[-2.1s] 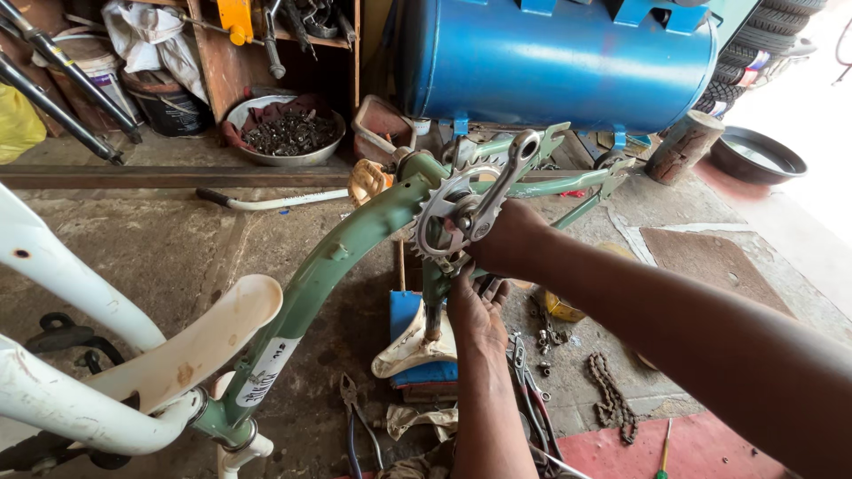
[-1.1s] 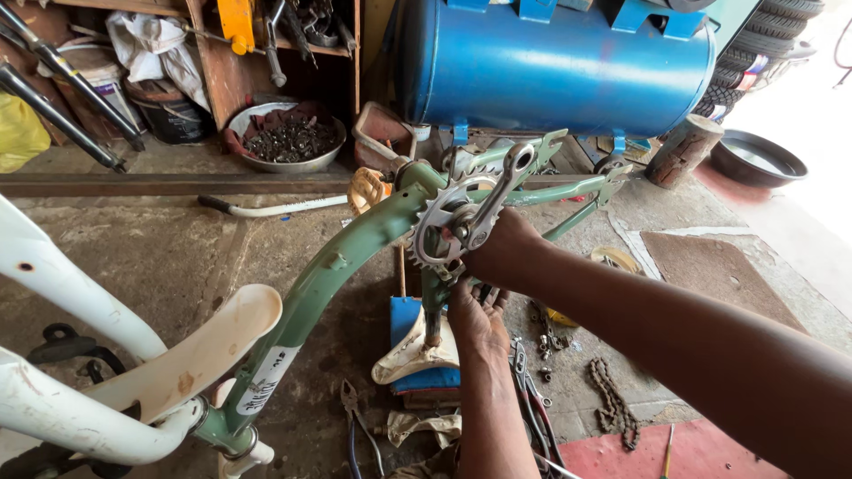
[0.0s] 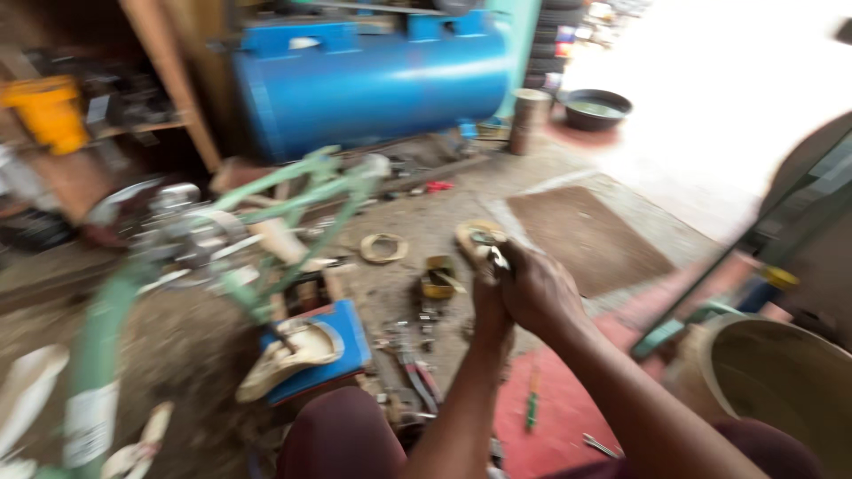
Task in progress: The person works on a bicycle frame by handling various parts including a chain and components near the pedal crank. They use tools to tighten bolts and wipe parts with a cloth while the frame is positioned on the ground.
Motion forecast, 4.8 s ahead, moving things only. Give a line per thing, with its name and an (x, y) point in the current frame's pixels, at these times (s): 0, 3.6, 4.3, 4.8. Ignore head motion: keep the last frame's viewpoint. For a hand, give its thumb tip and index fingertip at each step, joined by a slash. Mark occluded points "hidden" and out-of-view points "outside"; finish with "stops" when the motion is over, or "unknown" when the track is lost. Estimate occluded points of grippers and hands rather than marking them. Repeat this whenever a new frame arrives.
small silver wrench: (498, 258) outside (644, 381) (454, 210)
right hand: (502, 261)/(499, 251) outside outside (458, 226)/(447, 215)

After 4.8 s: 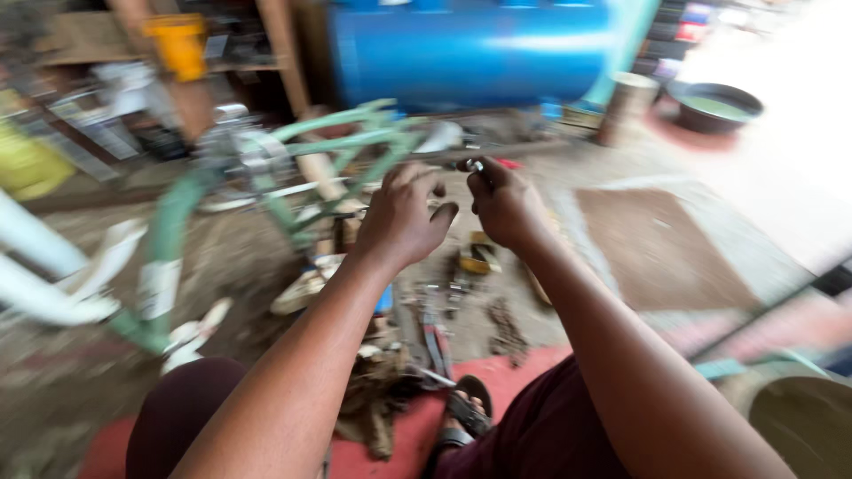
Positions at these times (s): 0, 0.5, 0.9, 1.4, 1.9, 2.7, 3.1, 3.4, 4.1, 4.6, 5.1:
green bicycle frame with white fork: (193, 186) (193, 186) (221, 199) (220, 198) (220, 203) (225, 203) (222, 201) (226, 196) (208, 191) (233, 196) (249, 199)
small silver wrench: (475, 166) (345, 190) (378, 168) (396, 168) (351, 186) (343, 194) (364, 223) (335, 214) (331, 228) (333, 227) (318, 238)
left hand: (455, 207)/(442, 184) (332, 253)/(326, 257) (308, 225)/(328, 233) (317, 225)/(319, 229) (314, 228)/(337, 233) (317, 231)/(331, 228) (316, 231)/(341, 239) (315, 238)/(338, 243) (309, 215)/(323, 227) (341, 243)/(343, 233) (348, 246)/(356, 239)
right hand: (474, 181)/(471, 171) (346, 199)/(343, 180) (369, 174)/(372, 181) (385, 183)/(384, 191) (338, 194)/(350, 184) (334, 196)/(342, 196) (368, 230)/(371, 220) (341, 219)/(342, 219) (346, 233)/(350, 242) (343, 226)/(350, 238) (319, 238)/(312, 249)

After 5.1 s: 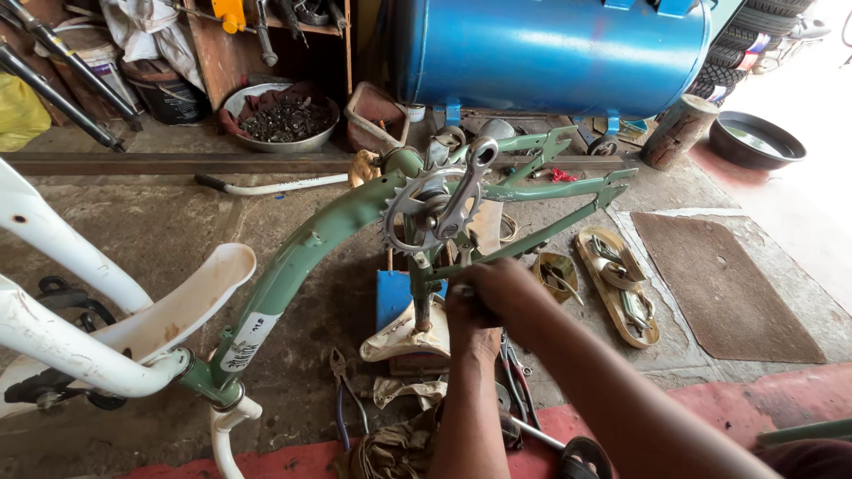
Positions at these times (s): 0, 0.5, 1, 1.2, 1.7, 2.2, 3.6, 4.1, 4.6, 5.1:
small silver wrench: (463, 273) (479, 258) (478, 255) (446, 266) (475, 251) (480, 253) (450, 268) (479, 259) (470, 255) (451, 270)
left hand: (464, 274)/(476, 267) (479, 271)/(474, 255) (477, 272)/(473, 256) (448, 285)/(458, 276) (476, 270)/(468, 254) (477, 272)/(470, 256) (461, 277)/(467, 266) (476, 270)/(472, 257) (474, 273)/(469, 260) (460, 278)/(473, 268)
right hand: (467, 274)/(452, 285) (499, 257)/(498, 274) (499, 261)/(499, 275) (439, 277)/(435, 289) (490, 260)/(490, 274) (492, 258)/(491, 276) (442, 274)/(440, 286) (489, 258)/(493, 271) (484, 263)/(488, 279) (451, 274)/(448, 288)

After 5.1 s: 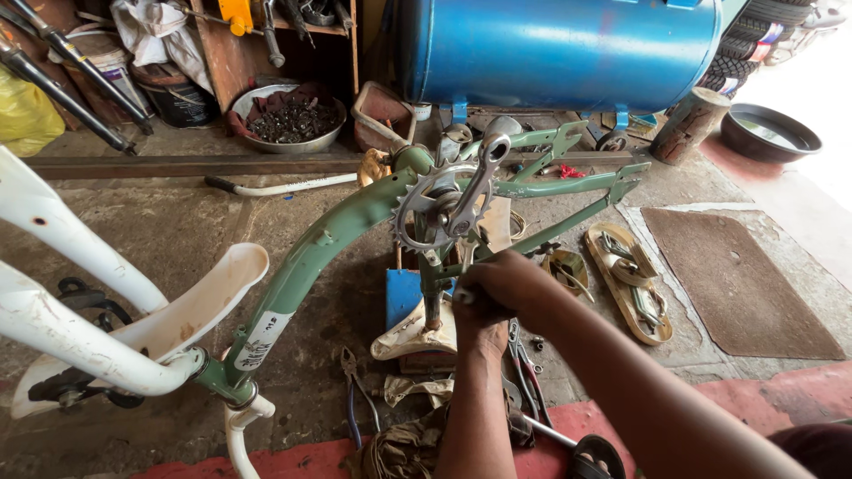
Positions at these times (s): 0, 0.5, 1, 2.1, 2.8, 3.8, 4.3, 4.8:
small silver wrench: (467, 270) (470, 266) (484, 263) (482, 268) (489, 263) (504, 255) (504, 267) (503, 280)
left hand: (475, 279)/(489, 269) (473, 279)/(488, 271) (497, 276)/(496, 266) (479, 271)/(487, 267) (487, 275)/(488, 264) (496, 275)/(498, 259) stops
right hand: (467, 274)/(464, 288) (463, 278)/(460, 291) (485, 277)/(482, 289) (480, 282)/(473, 296) (495, 271)/(502, 286) (513, 249)/(508, 257) (512, 249)/(508, 258) (526, 271)/(519, 275)

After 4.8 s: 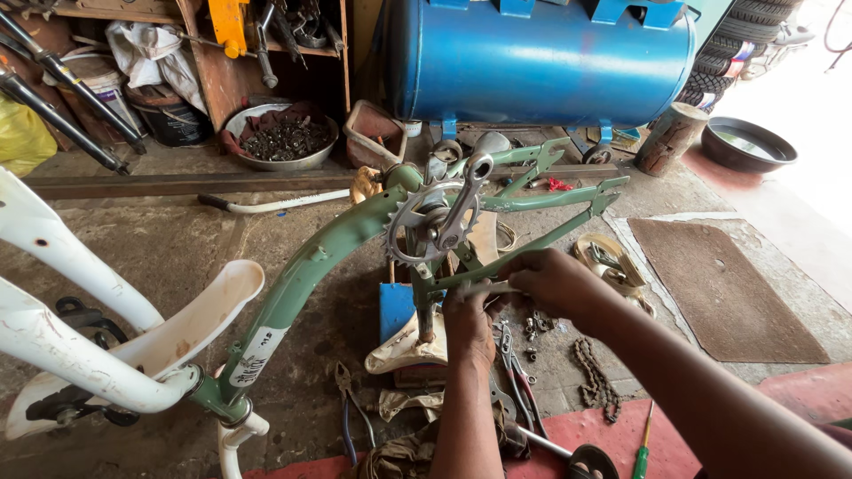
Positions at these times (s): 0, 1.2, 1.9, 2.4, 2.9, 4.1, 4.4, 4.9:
green bicycle frame with white fork: (363, 222) (362, 220) (365, 223) (365, 221) (361, 230) (366, 245) (370, 236) (391, 234)
small silver wrench: (490, 289) (471, 272) (479, 268) hidden hidden (548, 271) (535, 270) (547, 260)
left hand: (486, 283)/(485, 276) (477, 282)/(481, 280) (490, 283)/(490, 273) (483, 285)/(488, 272) (488, 294)/(497, 276) (523, 216)/(446, 204) (511, 236)/(465, 220) (526, 262)/(483, 227)
right hand: (512, 279)/(505, 284) (476, 292)/(470, 285) (500, 277)/(488, 281) (484, 299)/(472, 299) (479, 301)/(468, 297) (533, 283)/(531, 304) (518, 280)/(513, 300) (543, 272)/(533, 290)

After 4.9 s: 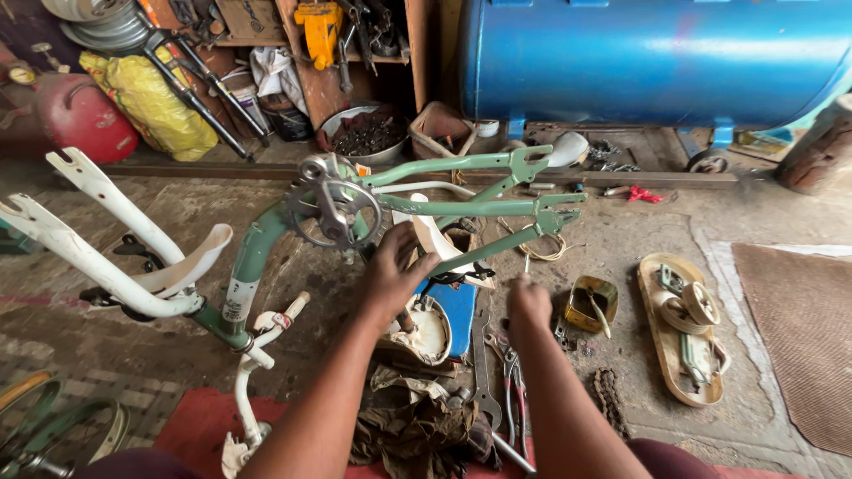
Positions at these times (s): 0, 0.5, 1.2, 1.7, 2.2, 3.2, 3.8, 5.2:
green bicycle frame with white fork: (277, 220) (277, 220) (275, 204) (271, 206) (271, 206) (293, 206) (280, 206) (325, 205)
small silver wrench: (526, 266) (503, 305) (443, 238) (425, 234) (434, 254) (416, 267) (419, 267) (392, 289)
left hand: (438, 257)/(413, 221) (414, 290)/(425, 290) (431, 274)/(431, 260) (431, 272)/(430, 261) (431, 279)/(427, 262) (439, 284)/(446, 274) (448, 279)/(448, 273) (438, 296)/(460, 290)
right hand: (517, 277)/(508, 294) (516, 305)/(513, 299) (435, 261)/(447, 251) (417, 235)/(429, 233) (426, 254)/(447, 251) (419, 275)/(417, 291) (421, 280)/(421, 293) (391, 276)/(387, 289)

